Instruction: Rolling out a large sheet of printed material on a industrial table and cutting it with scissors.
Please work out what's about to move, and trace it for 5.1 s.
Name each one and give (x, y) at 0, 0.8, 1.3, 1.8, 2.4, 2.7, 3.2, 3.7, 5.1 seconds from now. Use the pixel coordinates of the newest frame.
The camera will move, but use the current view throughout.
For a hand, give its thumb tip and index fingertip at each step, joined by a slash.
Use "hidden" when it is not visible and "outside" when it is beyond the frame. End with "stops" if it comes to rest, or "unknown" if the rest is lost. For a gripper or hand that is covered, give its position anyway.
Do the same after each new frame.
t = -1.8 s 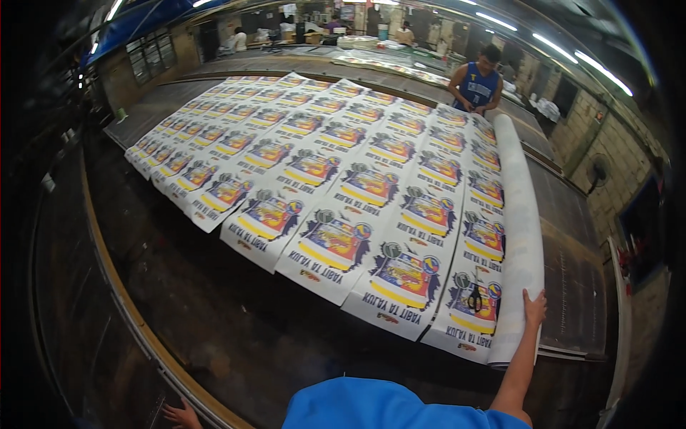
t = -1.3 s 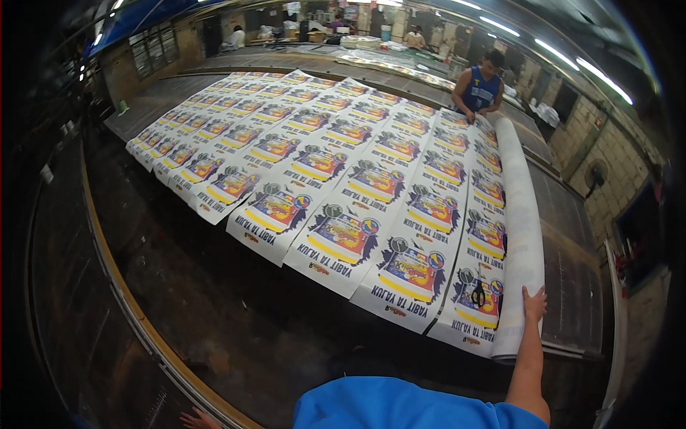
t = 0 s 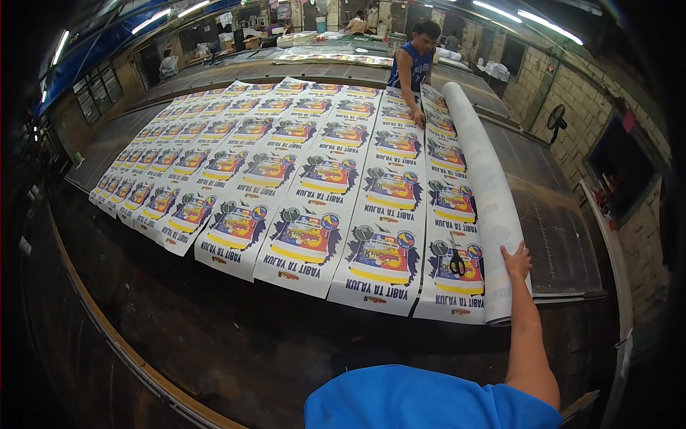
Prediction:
printed banner strip: (392, 184) (392, 184) (392, 184) (392, 184) (392, 184) (392, 171) (390, 164) (353, 144) (274, 163)
left hand: outside outside outside (195, 391)/(189, 386) (352, 281)/(345, 272) (352, 272)/(338, 266) (346, 252)/(344, 253) (282, 251)/(284, 249) (212, 253)/(212, 259)
right hand: (503, 249)/(525, 242) (502, 249)/(525, 243) (503, 249)/(525, 243) (415, 299)/(411, 317) (408, 298)/(404, 299) (416, 282)/(431, 278) (424, 282)/(416, 283) (379, 271)/(376, 271) (300, 257)/(305, 256)

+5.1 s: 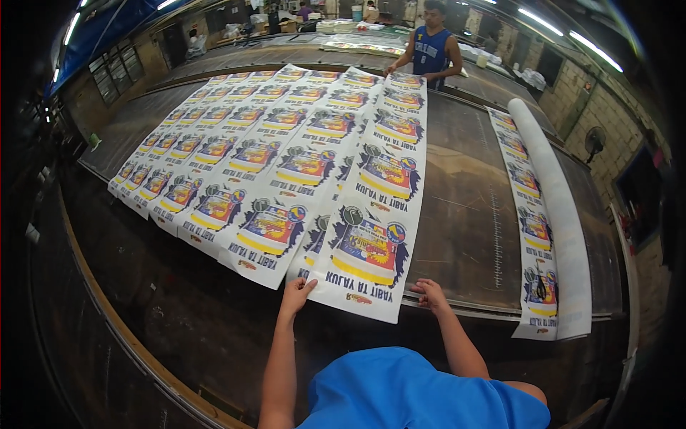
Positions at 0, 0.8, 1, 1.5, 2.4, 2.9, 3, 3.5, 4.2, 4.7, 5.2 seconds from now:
printed banner strip: (387, 175) (363, 169) (352, 163) (340, 156) (312, 154) (297, 157) (299, 162) (302, 163) (250, 135) (252, 156) (231, 129)
printed banner strip: (253, 156) (253, 156) (253, 156) (253, 156) (253, 156) (253, 156) (253, 156) (253, 156) (229, 171) hidden hidden
printed banner strip: (213, 149) (213, 149) (213, 149) (213, 149) (213, 149) (213, 149) (213, 149) (213, 149) (213, 149) (201, 137) (189, 139)
left hand: (316, 282)/(313, 289) (303, 280)/(305, 283) (286, 270)/(285, 273) (254, 253)/(259, 256) (226, 258)/(229, 260) (230, 262)/(233, 263) (234, 263)/(236, 264) (240, 266)/(242, 258) (204, 227)/(213, 231) (191, 223)/(188, 216) (185, 218)/(186, 213)
right hand: (419, 284)/(418, 281) (390, 283)/(390, 283) (381, 288)/(373, 283) (362, 257)/(361, 253) (319, 243)/(319, 240) (315, 254)/(320, 253) (315, 257)/(330, 254) (295, 238)/(298, 235) (232, 207)/(235, 204) (242, 242)/(246, 244) (192, 178)/(196, 178)

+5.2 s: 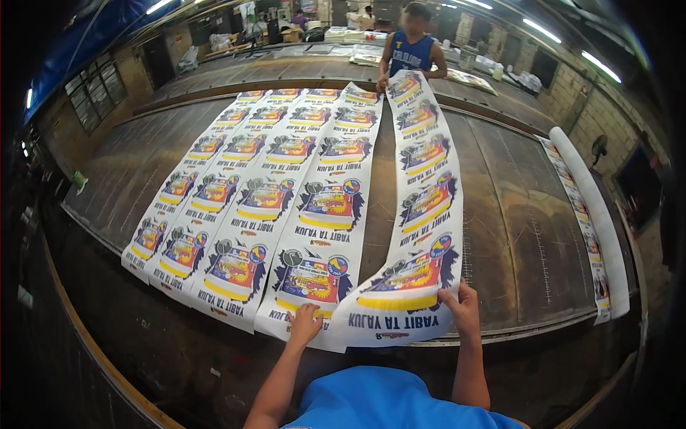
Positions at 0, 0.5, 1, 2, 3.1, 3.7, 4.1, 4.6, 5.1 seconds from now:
printed banner strip: (426, 198) (344, 182) (335, 207) (252, 179) (267, 198) (184, 172) (137, 165) (132, 164) (143, 171)
printed banner strip: (328, 204) (294, 204) hidden hidden hidden hidden hidden hidden hidden
printed banner strip: (177, 187) (177, 187) (177, 187) (177, 187) (170, 184) (168, 186) (166, 187) (154, 187) (163, 181)
left hand: (323, 318)/(317, 308) (282, 309)/(265, 295) (234, 300)/(216, 288) (219, 296)/(204, 282) (161, 271)/(152, 260) (161, 288)/(163, 270) (153, 279)/(159, 272) (136, 267)/(141, 263) (136, 269)/(143, 267)
right hand: (440, 291)/(438, 288) (375, 291)/(373, 287) (363, 319)/(385, 307) (257, 250)/(261, 244) (273, 307)/(277, 305) (188, 233)/(190, 237) (137, 215)/(139, 218) (131, 217)/(133, 220) (138, 232)/(138, 235)

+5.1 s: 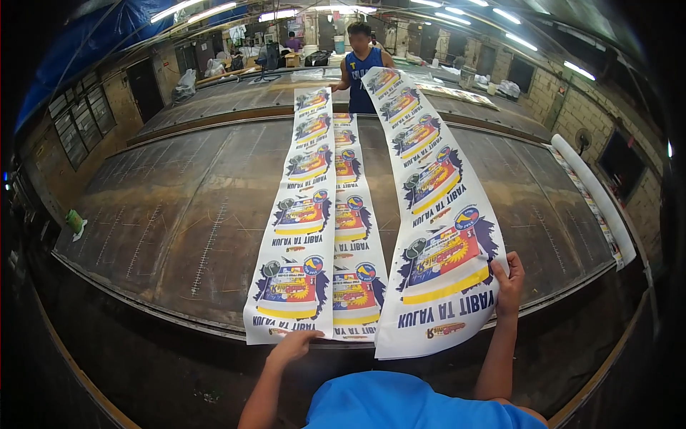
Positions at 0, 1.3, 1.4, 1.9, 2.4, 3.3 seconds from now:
printed banner strip: (435, 191) (397, 189) (390, 191) (374, 214) stops
printed banner strip: (352, 218) (328, 218) (326, 218) (332, 219) (333, 218) hidden
printed banner strip: (301, 212) (347, 203) (346, 204) (345, 229) (350, 231) hidden
left hand: (308, 342)/(323, 334) (369, 318)/(367, 308) (341, 300)/(330, 296) (355, 318)/(347, 312) (367, 311)/(367, 310) (327, 322)/(322, 324)
right hand: (494, 261)/(499, 264) (465, 262)/(471, 263) (464, 262)/(469, 263) (438, 280)/(442, 280) (431, 289)/(434, 290) (417, 305)/(426, 296)

